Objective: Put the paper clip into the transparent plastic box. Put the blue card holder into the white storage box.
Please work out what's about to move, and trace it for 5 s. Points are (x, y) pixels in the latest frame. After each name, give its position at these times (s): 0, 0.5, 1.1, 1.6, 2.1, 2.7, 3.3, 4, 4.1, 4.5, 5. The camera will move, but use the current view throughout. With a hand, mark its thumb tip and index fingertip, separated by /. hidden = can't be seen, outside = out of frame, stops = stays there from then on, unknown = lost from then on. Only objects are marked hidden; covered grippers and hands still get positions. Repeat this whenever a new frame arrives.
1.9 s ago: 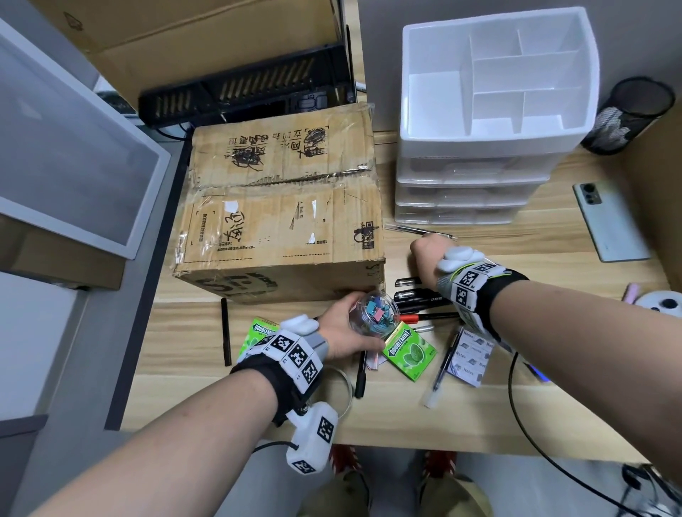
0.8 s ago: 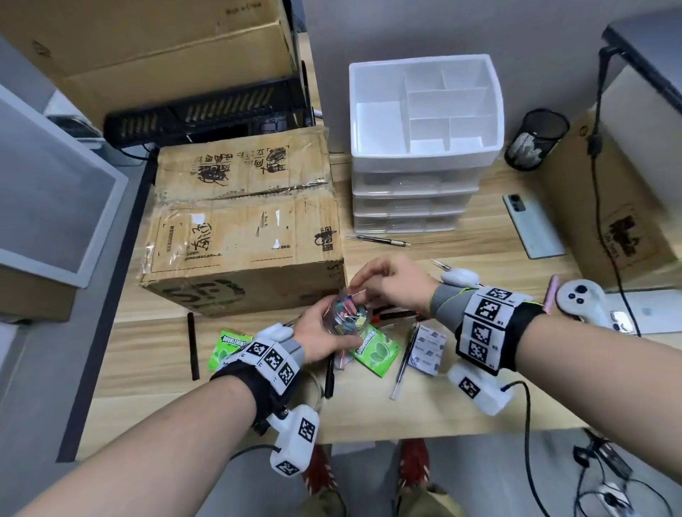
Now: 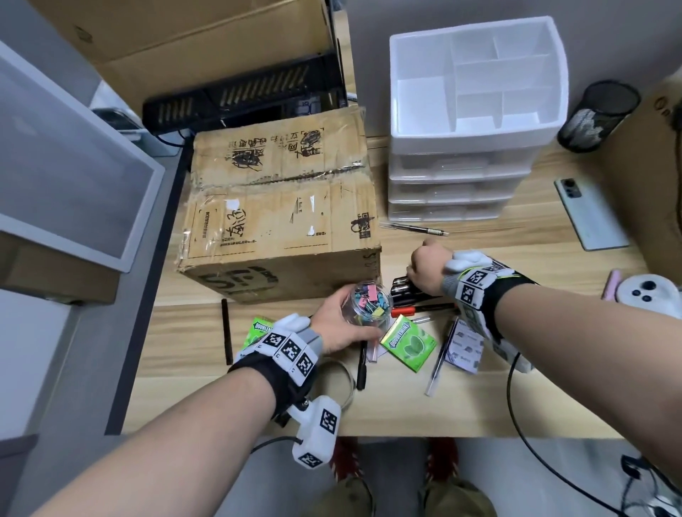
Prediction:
clear plastic jar of colored clips: (368, 306) (368, 308) (369, 319) (333, 318) (276, 330) (323, 343) (356, 328) (371, 344) (372, 341) (366, 319) (368, 295)
small paper clip: hidden (406, 261) (388, 307) hidden hidden hidden hidden hidden hidden hidden hidden
left hand: (381, 336)/(363, 292) (380, 340)/(362, 296) (388, 357)/(373, 308) (348, 356)/(335, 308) (289, 365)/(281, 318) (327, 390)/(330, 331) (353, 362)/(358, 344) (379, 383)/(383, 340) (379, 376)/(385, 337) (381, 362)/(380, 327) (390, 337)/(382, 301)
right hand: (410, 266)/(421, 270) (413, 268)/(413, 265) (388, 314)/(382, 307) (403, 299)/(391, 295) (423, 349)/(425, 359) (345, 325)/(326, 362) (361, 343)/(359, 302) (352, 321)/(397, 343) (352, 312)/(400, 340) (352, 317)/(390, 319) (349, 296)/(374, 284)

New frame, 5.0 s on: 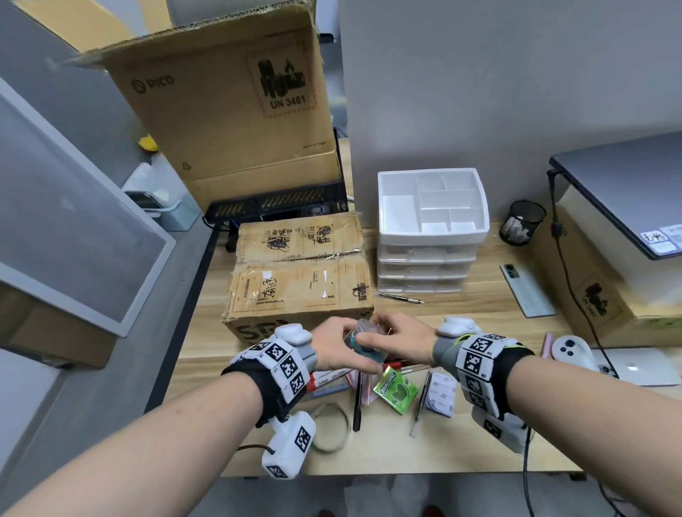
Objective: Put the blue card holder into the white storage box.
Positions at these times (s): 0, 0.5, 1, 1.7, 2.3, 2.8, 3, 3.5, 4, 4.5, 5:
clear plastic jar of colored clips: (365, 341) (397, 207) (397, 197) (394, 193) (405, 196) stops
blue card holder with lanyard: (483, 364) (483, 364) (483, 364) (483, 364) (483, 364) (484, 374) (475, 367) (459, 248) (434, 183) (407, 146) (386, 151)
left hand: (381, 369)/(375, 347) (395, 253)/(371, 221) (391, 238)/(382, 217) (390, 231)/(381, 208) (435, 291)/(435, 265) (421, 342)/(425, 329) (417, 344)/(423, 331) (440, 247)/(434, 247) (416, 192)/(419, 188) (392, 156)/(389, 157) (370, 161)/(365, 168)
right hand: (354, 339)/(369, 334) (384, 220)/(409, 202) (391, 213)/(401, 195) (403, 216)/(400, 200) (472, 267)/(470, 255) (493, 394)/(500, 377) (483, 374)/(494, 374) (446, 241)/(454, 244) (439, 181)/(411, 166) (396, 202)/(386, 201) (391, 219)/(382, 229)

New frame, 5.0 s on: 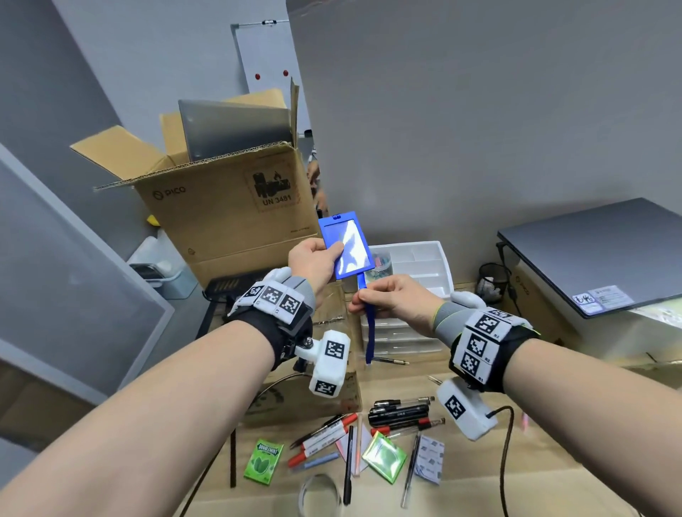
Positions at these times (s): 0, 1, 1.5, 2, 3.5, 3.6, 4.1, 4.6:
blue card holder with lanyard: (346, 245) (356, 253) (363, 284) (366, 304) (376, 332) (376, 327) (372, 307) (377, 292)
left hand: (341, 246)/(337, 253) (348, 251)/(345, 256) (355, 281)/(357, 283) (362, 303)/(359, 299) (374, 333)/(376, 320) (372, 329)/(378, 313) (371, 311)/(375, 296) (372, 291)/(373, 281)
right hand: (358, 293)/(353, 301) (361, 286)/(357, 296) (384, 255)/(385, 252) (395, 260)/(390, 257) (394, 285)/(397, 288) (388, 298)/(388, 303) (373, 295)/(361, 284) (367, 311)/(360, 307)

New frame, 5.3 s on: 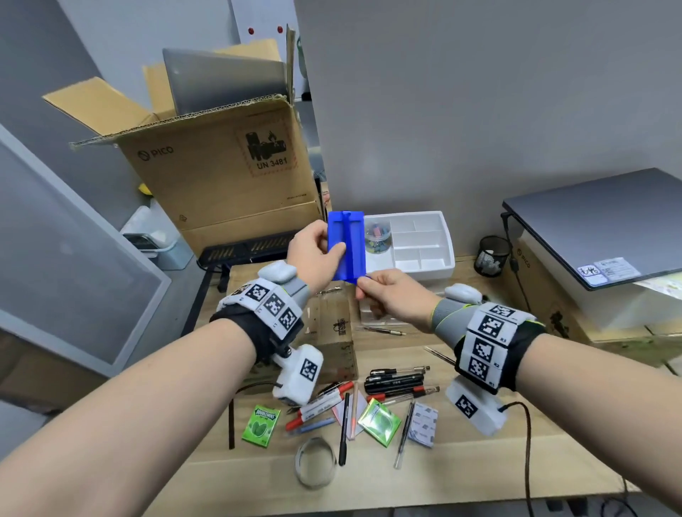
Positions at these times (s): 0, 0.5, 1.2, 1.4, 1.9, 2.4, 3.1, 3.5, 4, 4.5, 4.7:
blue card holder with lanyard: (346, 246) (356, 274) (359, 275) (363, 275) (367, 276) (370, 274) (373, 266) (377, 262) (371, 279) (392, 247) (422, 223)
left hand: (339, 245)/(336, 246) (352, 272)/(363, 261) (352, 268)/(360, 239) (354, 260)/(360, 256) (356, 262)/(356, 277) (363, 260)/(362, 270) (365, 264)/(363, 265) (364, 254)/(364, 257) (373, 273)/(369, 260) (388, 248)/(377, 230) (372, 251)/(359, 237)
right hand: (359, 279)/(360, 298) (368, 274)/(366, 270) (364, 271)/(365, 268) (364, 268)/(370, 266) (365, 269)/(376, 270) (371, 255)/(387, 262) (376, 244)/(387, 255) (376, 250)/(381, 249) (384, 261)/(386, 258) (403, 241)/(401, 239) (438, 220)/(433, 218)

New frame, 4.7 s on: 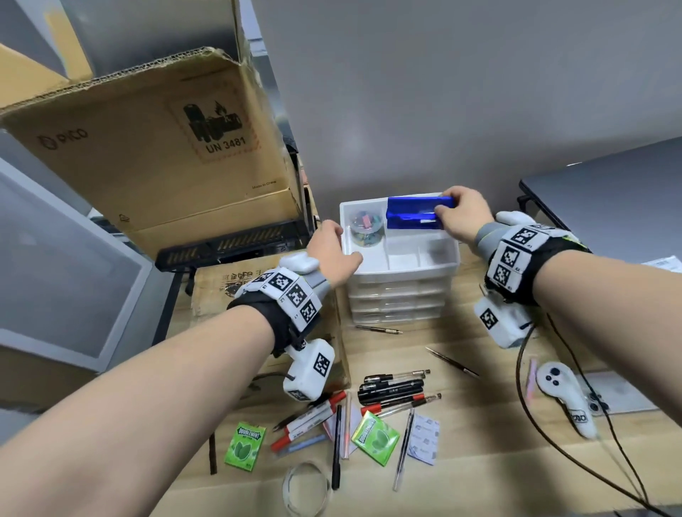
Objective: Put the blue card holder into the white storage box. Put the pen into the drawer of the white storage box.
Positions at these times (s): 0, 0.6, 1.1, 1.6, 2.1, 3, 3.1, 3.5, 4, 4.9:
blue card holder with lanyard: (419, 212) (412, 229) stops
bunch of black and red pens: (393, 392) (393, 392) (393, 392) (393, 392) (403, 393) (406, 378) (402, 372) (389, 371) stops
slim black and silver pen: (453, 362) (453, 362) (453, 362) (453, 362) (453, 362) (445, 363) (444, 366) (406, 433) (393, 443) (409, 455)
clear gel pen: (403, 450) (403, 450) (403, 450) (403, 450) (403, 450) (403, 450) (403, 450) (403, 450) (407, 468) (410, 470)
left hand: (359, 253)/(343, 235) (359, 273)/(348, 247) (375, 293)/(381, 285) (391, 395)/(398, 389) (385, 413)/(386, 383) (383, 390)/(383, 378) (385, 386)/(381, 375) (377, 383)/(370, 371) (376, 391)/(368, 378) (377, 389)/(372, 376)
right hand: (439, 208)/(433, 207) (441, 226)/(432, 215) (443, 255)/(437, 240) (445, 381)/(437, 381) (427, 408)/(412, 386) (452, 371)/(450, 365) (447, 372)/(446, 372) (418, 445)/(399, 436) (412, 448)/(406, 449) (424, 451)/(419, 451)

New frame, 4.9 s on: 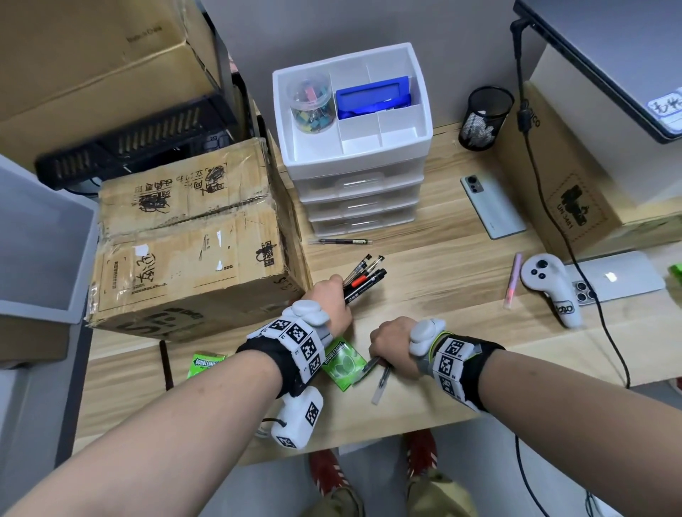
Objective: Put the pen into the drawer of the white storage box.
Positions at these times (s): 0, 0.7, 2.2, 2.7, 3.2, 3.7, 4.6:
bunch of black and red pens: (356, 286) (371, 244) (399, 232) (369, 194) (277, 126) (281, 147) (263, 110)
slim black and silver pen: (369, 367) (506, 261) (474, 228) (457, 169) (391, 164) (365, 159) (374, 105)
clear gel pen: (384, 379) (488, 271) (446, 264) (416, 231) (401, 203) (383, 214) (403, 156)
pink pen: (513, 279) (516, 267) (450, 247) (403, 213) (400, 181) (390, 186) (397, 138)
translucent plastic drawer: (360, 184) (360, 184) (360, 184) (360, 184) (356, 180) (357, 186) (341, 195)
left hand: (343, 303)/(337, 290) (354, 260)/(345, 245) (405, 242)/(398, 253) (391, 209)/(383, 219) (300, 157)/(296, 155) (290, 183)/(292, 172) (298, 150)/(288, 152)
right hand: (397, 360)/(392, 361) (499, 286)/(517, 271) (440, 256)/(436, 263) (379, 231)/(386, 223) (376, 196)/(381, 193) (365, 195)/(373, 188) (384, 137)/(378, 157)

